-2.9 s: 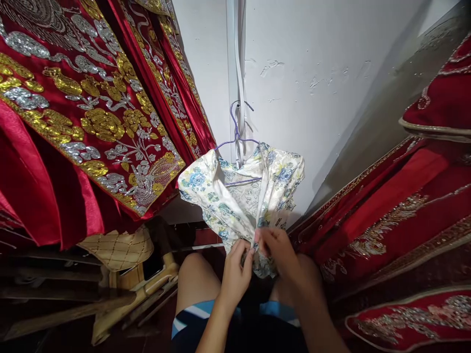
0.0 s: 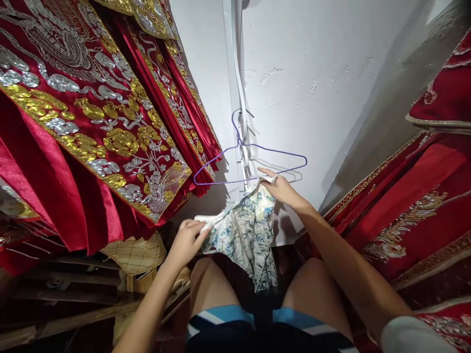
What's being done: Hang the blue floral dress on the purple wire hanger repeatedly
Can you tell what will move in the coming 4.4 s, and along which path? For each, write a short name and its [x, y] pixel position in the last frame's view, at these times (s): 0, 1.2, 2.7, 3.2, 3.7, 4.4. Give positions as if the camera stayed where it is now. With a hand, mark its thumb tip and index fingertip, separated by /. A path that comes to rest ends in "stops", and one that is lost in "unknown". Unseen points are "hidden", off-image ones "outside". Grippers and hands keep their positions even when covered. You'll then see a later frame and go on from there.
blue floral dress: [247, 230] [245, 228] [263, 184] [189, 273] [244, 196] [234, 207]
purple wire hanger: [241, 144] [243, 145] [218, 143] [240, 135] [267, 123] [253, 144]
left hand: [212, 228]/[208, 237] [216, 168]/[218, 165] [204, 180]/[207, 179] unknown
right hand: [262, 185]/[259, 177] [274, 181]/[275, 173] [293, 145]/[275, 145] [255, 235]/[252, 195] [298, 175]/[309, 162] [253, 223]/[256, 225]

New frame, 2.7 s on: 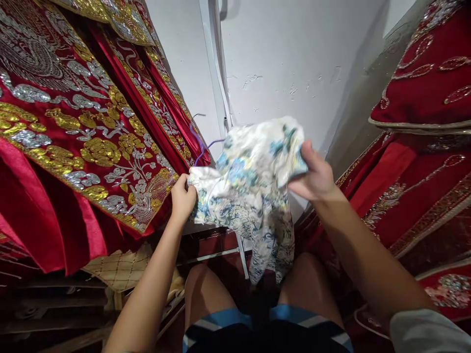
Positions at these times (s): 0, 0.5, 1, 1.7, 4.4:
blue floral dress: [250, 186] [181, 282] [233, 199] [224, 211] [268, 257]
purple wire hanger: [205, 149] [225, 140] [250, 129] [239, 148] [239, 148]
right hand: [274, 149]/[259, 149] [247, 236]/[241, 198] [283, 175]/[292, 163] [244, 225]/[247, 227] [262, 246]/[262, 257]

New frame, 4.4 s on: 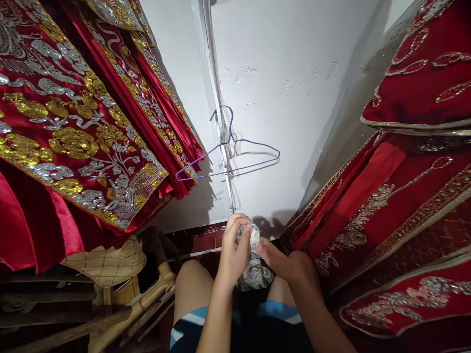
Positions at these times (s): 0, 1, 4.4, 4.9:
blue floral dress: [254, 257] [221, 232] [208, 219] [207, 209]
left hand: [250, 225]/[254, 229] [178, 225]/[171, 235] [212, 246]/[214, 233] [203, 247]/[186, 240]
right hand: [248, 245]/[248, 256] [248, 179]/[254, 185] [237, 237]/[243, 252] [234, 233]/[236, 248]

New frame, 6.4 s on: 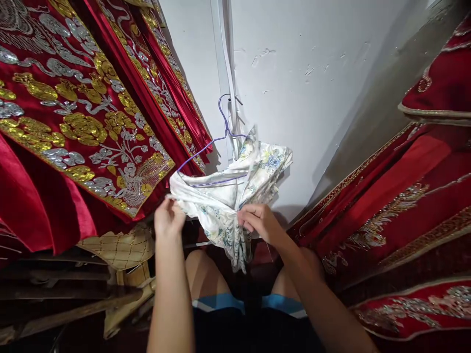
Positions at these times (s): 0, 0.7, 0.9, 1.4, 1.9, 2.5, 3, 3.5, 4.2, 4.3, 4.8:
blue floral dress: [235, 196] [267, 257] [260, 270] [236, 229] [228, 214] [243, 206] [260, 207] [247, 199] [210, 267] [200, 276] [183, 255]
purple wire hanger: [227, 135] [227, 135] [227, 135] [227, 135] [227, 135] [231, 138] [233, 139] [230, 135] [197, 187] [192, 195] [202, 172]
left hand: [177, 197]/[178, 195] [260, 232]/[265, 243] [271, 250]/[275, 241] [206, 243]/[203, 246] [193, 184]/[195, 188] [202, 157]/[199, 169] [197, 159]/[198, 154] [212, 169]/[204, 146] unknown
right hand: [240, 214]/[244, 228] [277, 233]/[272, 247] [270, 225]/[253, 247] [251, 183]/[242, 171] [251, 176]/[262, 182] [278, 159]/[280, 149] [276, 156]/[270, 171] [281, 162]/[266, 167] [241, 275]/[211, 228] [239, 241]/[222, 206] [281, 189]/[279, 200]

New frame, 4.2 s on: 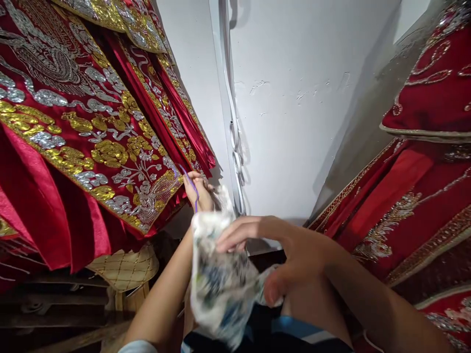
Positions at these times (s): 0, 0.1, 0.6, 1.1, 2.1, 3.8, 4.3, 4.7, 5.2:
blue floral dress: [222, 277] [207, 292] [193, 269] [244, 221] [227, 212] [238, 200] stops
purple wire hanger: [204, 200] [199, 208] [210, 186] [239, 144] [241, 152] stops
black smartphone: hidden hidden hidden hidden hidden hidden [233, 291] [239, 291] [244, 291]
right hand: [254, 281]/[223, 238] [249, 251]/[231, 218] [285, 200]/[283, 212] [304, 167]/[301, 169] [247, 240]/[248, 256] [240, 305]/[240, 312] [240, 279]/[230, 284] [248, 278]/[238, 283] [253, 276]/[243, 283]

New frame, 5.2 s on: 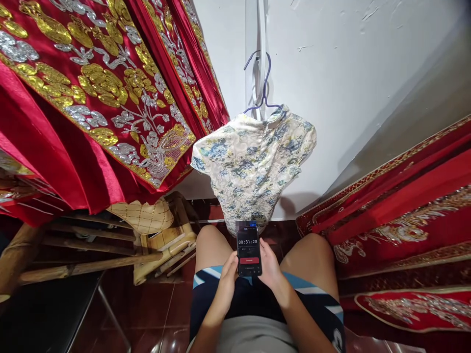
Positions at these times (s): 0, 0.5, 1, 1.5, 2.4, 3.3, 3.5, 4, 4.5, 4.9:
blue floral dress: [250, 165] [250, 165] [250, 165] [250, 165] [250, 165] [250, 165] [250, 165] [250, 165] [253, 177] [255, 178]
left hand: [239, 255]/[246, 252] [239, 256]/[245, 253] [238, 254]/[244, 251] [241, 254]/[246, 250] [238, 252]/[243, 248] [169, 230]/[168, 232] unknown
right hand: [258, 239]/[248, 243] [257, 239]/[245, 242] [257, 238]/[245, 238] [260, 237]/[247, 236] [258, 238]/[249, 232] [276, 236]/[262, 231] [275, 237]/[262, 232] [270, 202]/[264, 204] [262, 116]/[260, 136] [267, 117]/[265, 136]

